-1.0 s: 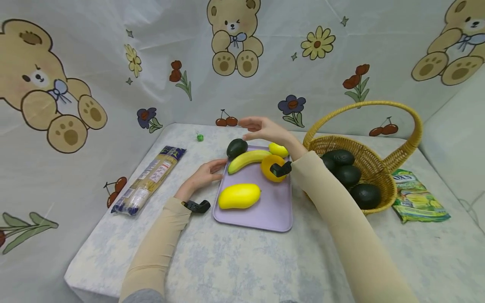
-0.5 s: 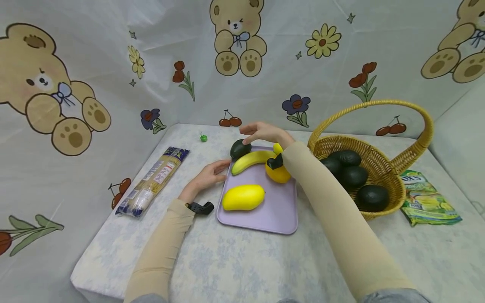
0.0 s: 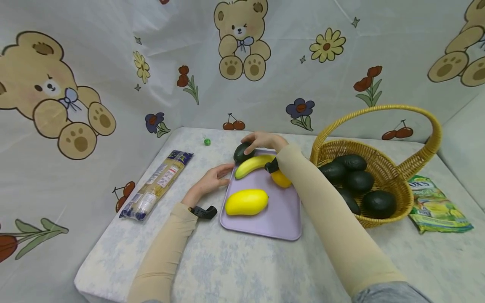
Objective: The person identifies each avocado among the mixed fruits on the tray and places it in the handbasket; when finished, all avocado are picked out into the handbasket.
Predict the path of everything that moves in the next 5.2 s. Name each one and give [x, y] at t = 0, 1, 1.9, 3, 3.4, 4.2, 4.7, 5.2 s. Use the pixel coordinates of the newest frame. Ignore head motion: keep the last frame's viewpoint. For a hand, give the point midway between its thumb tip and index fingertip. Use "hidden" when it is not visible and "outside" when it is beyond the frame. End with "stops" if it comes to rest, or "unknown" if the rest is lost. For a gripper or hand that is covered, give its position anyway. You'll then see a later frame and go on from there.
dark green avocado: [243, 153] [241, 149] [214, 144] [209, 141] [209, 142] [210, 142] [209, 146] [204, 140]
right hand: [245, 147] [244, 146] [240, 141] [217, 135] [215, 133] [213, 138] [214, 144] [210, 137]

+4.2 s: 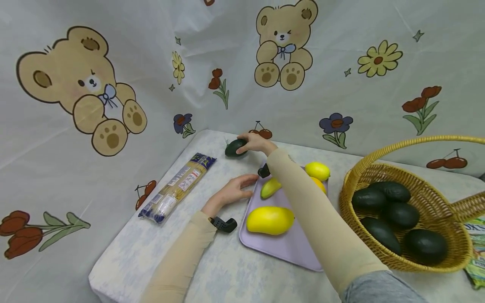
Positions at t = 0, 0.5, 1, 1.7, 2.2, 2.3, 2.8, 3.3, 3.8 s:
dark green avocado: [236, 148] [235, 152] [233, 147] [264, 139] [352, 177] [375, 181] [420, 203] [417, 212] [395, 208]
right hand: [240, 144] [240, 151] [238, 144] [269, 137] [357, 173] [380, 180] [429, 201] [424, 210] [404, 208]

